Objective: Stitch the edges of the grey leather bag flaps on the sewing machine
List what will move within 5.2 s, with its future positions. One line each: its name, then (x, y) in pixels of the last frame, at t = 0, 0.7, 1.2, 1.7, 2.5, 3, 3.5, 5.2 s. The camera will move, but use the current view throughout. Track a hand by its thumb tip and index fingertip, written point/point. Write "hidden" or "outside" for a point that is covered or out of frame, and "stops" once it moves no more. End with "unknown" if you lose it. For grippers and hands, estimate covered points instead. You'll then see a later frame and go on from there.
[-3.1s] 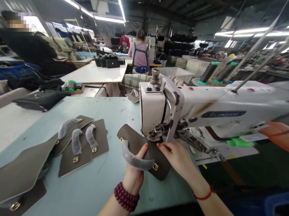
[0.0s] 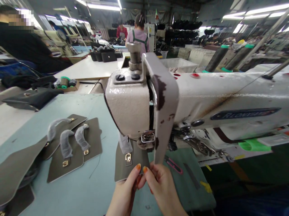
grey leather bag flap with wrapped handle: (131, 155) (129, 154) (129, 148) (125, 145) (116, 152) (119, 148) (111, 158) (118, 147)
left hand: (139, 165)/(142, 173) (139, 166)/(139, 180) (138, 157)/(140, 169) (138, 147)/(134, 161) unknown
right hand: (143, 166)/(144, 180) (145, 164)/(146, 181) (144, 156)/(143, 170) (144, 151)/(140, 159) (147, 156)/(148, 169) (138, 149)/(141, 162) (143, 149)/(147, 162) (145, 148)/(139, 163)

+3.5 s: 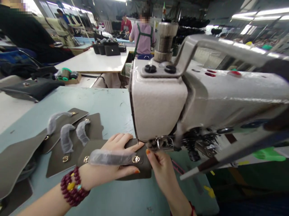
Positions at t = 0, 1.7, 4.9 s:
grey leather bag flap with wrapped handle: (115, 158) (122, 147) (123, 184)
right hand: (149, 150)/(152, 164) (151, 150)/(143, 165) (155, 154)/(151, 165)

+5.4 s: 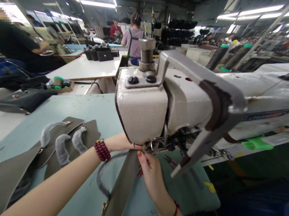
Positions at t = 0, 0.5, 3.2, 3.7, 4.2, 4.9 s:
grey leather bag flap with wrapped handle: (123, 183) (143, 195) (136, 178) (123, 193) (134, 193) (135, 208)
right hand: (140, 154)/(138, 165) (147, 155)/(148, 166) unknown

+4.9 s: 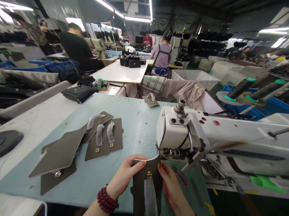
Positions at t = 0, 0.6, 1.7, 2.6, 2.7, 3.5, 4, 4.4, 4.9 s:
grey leather bag flap with wrapped handle: (147, 191) (151, 190) (157, 193) (154, 188) (153, 187) (152, 186) (148, 186) (147, 187) (147, 188)
pink thread snips: (180, 176) (180, 176) (181, 175) (172, 164) (171, 163) hidden hidden hidden hidden
left hand: (144, 162)/(146, 161) (147, 163)/(154, 160) (156, 161)/(157, 160) (157, 158)/(159, 159) (158, 158)/(160, 158) (157, 156)/(158, 155) (159, 154)/(159, 153) stops
right hand: (159, 166)/(156, 163) (160, 166)/(157, 162) (177, 174)/(176, 170) (171, 167)/(167, 161) (168, 163)/(164, 157) (164, 160)/(162, 156) (162, 158)/(161, 155) (161, 156)/(159, 154) (166, 158)/(165, 156)

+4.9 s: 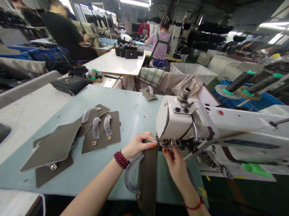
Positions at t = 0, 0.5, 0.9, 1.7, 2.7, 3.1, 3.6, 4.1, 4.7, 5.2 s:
grey leather bag flap with wrapped handle: (146, 178) (148, 178) (148, 178) (149, 179) (151, 179) (152, 179) (154, 178) stops
left hand: (156, 145)/(157, 144) (156, 146)/(158, 145) (157, 147)/(159, 145) (158, 147)/(159, 146) (163, 150)/(163, 149) (165, 150)/(167, 149) (166, 151)/(168, 149) (165, 151)/(168, 150) (167, 151)/(169, 151) (167, 153)/(171, 149)
right hand: (165, 150)/(164, 148) (163, 150)/(161, 147) (166, 150)/(163, 147) (165, 150)/(163, 149) (169, 150)/(167, 148) (170, 150)/(168, 150) (171, 150)/(171, 152) (171, 150)/(170, 148) (173, 151)/(172, 150) (172, 150)/(170, 149)

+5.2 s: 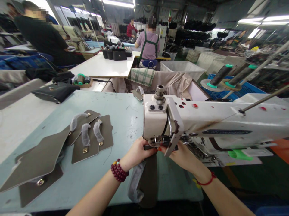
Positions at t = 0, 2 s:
grey leather bag flap with wrapped handle: (147, 176) (129, 147)
left hand: (157, 150)/(160, 146) (99, 140)/(99, 134)
right hand: (161, 147)/(160, 146) (134, 148)/(137, 153)

